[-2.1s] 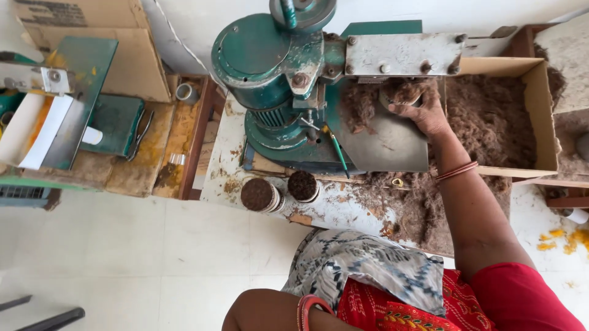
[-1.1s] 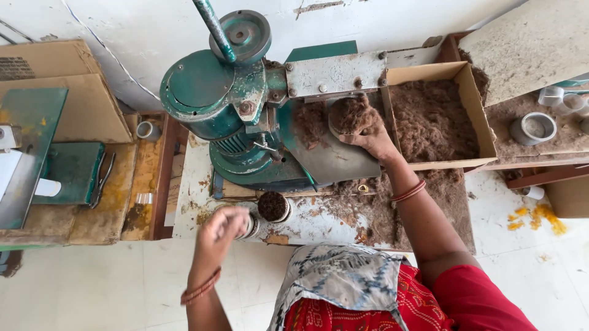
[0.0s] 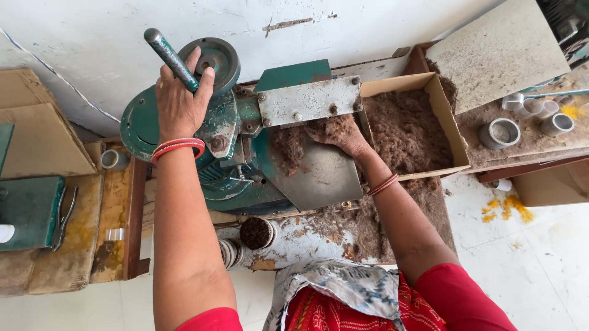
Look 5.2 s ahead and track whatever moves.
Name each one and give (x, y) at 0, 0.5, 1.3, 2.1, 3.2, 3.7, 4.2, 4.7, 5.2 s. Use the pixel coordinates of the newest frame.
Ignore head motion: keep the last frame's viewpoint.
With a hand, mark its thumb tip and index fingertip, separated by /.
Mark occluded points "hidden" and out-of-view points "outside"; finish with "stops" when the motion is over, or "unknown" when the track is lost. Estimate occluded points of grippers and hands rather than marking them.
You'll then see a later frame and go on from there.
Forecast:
round metal holder with brown bristles: (328, 129) (327, 145) (324, 128) (325, 143) (320, 135) (322, 142) (319, 134) (321, 140) (321, 141)
right hand: (310, 142)/(320, 103) (324, 169)/(339, 127) (313, 138)/(328, 101) (321, 165)/(326, 130) (315, 147)/(323, 112) (317, 161)/(326, 127) (312, 145)/(316, 118) (320, 153)/(320, 123) (317, 159)/(326, 126)

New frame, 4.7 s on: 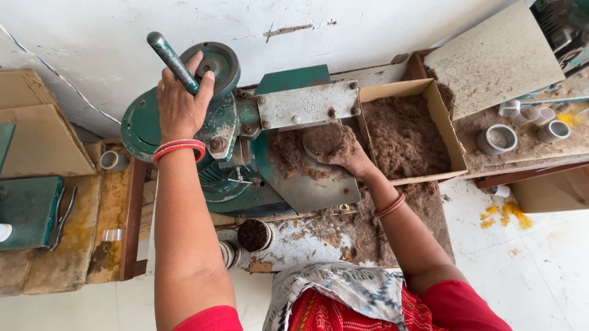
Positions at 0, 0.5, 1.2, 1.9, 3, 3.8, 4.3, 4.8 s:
round metal holder with brown bristles: (324, 142) (324, 142) (321, 130) (329, 151) (320, 129) (320, 139) (316, 133) (322, 150)
right hand: (322, 154)/(323, 125) (319, 161)/(329, 128) (314, 134)/(319, 109) (359, 165)/(364, 132) (312, 130)/(319, 106) (318, 158)/(329, 123) (314, 141)/(319, 117) (325, 167)/(330, 129)

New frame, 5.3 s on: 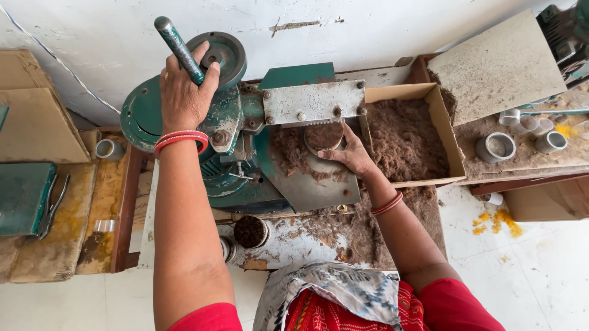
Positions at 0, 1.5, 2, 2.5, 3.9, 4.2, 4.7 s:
round metal holder with brown bristles: (324, 138) (323, 139) (322, 129) (325, 150) (325, 148) (322, 139) (321, 129)
right hand: (321, 155)/(338, 121) (319, 155)/(328, 122) (319, 130)/(320, 110) (332, 173)/(334, 132) (328, 175)/(333, 132) (320, 155)/(328, 124) (317, 131)/(321, 113)

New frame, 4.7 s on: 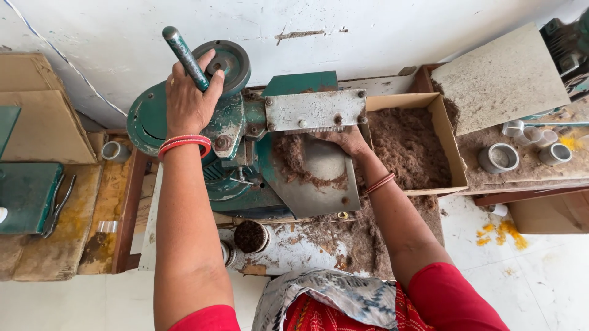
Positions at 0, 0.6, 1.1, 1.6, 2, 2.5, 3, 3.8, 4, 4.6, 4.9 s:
round metal holder with brown bristles: (323, 135) (328, 154) (322, 139) (325, 145) (326, 151) (322, 137) (326, 152) (322, 137) (323, 135) (327, 153) (325, 143)
right hand: (320, 137)/(324, 119) (328, 178)/(336, 138) (321, 149)/(330, 122) (325, 162)/(337, 128) (323, 174)/(334, 134) (320, 144)/(325, 121) (327, 171)/(336, 136) (320, 145)/(328, 120) (319, 135)/(324, 115) (328, 176)/(337, 136) (320, 157)/(339, 125)

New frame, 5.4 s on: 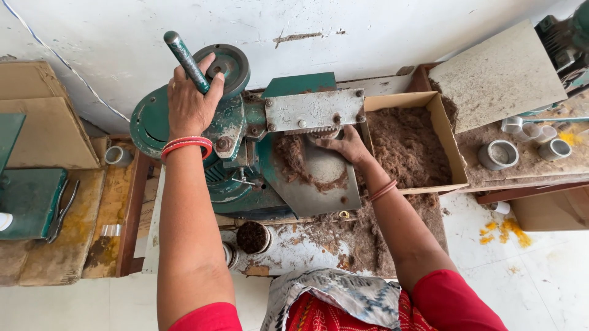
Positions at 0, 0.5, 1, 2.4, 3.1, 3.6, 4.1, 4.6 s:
round metal holder with brown bristles: (323, 136) (329, 153) (324, 138) (323, 136) (328, 150) (324, 138) (329, 157) (325, 143)
right hand: (322, 141)/(329, 121) (325, 175)/(338, 134) (320, 145)/(327, 122) (319, 138)/(324, 123) (323, 171)/(335, 134) (319, 138)/(326, 119) (334, 181)/(340, 140) (322, 155)/(335, 124)

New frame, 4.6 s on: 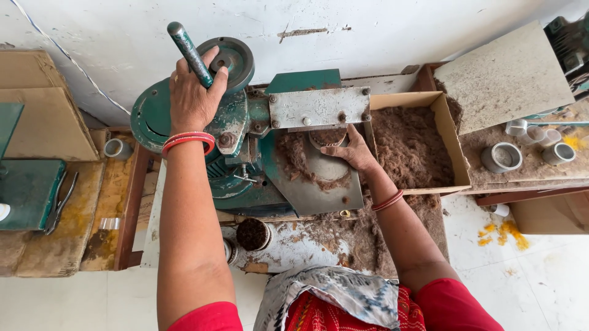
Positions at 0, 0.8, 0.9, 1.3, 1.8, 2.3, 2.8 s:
round metal holder with brown bristles: (328, 138) (332, 149) (332, 148) (327, 136) (331, 146) (329, 142) (325, 132)
right hand: (324, 150)/(338, 119) (334, 176)/(342, 133) (328, 171)/(339, 130) (322, 144)/(330, 119) (330, 165)/(343, 131) (324, 159)/(338, 125) (322, 143)/(330, 117)

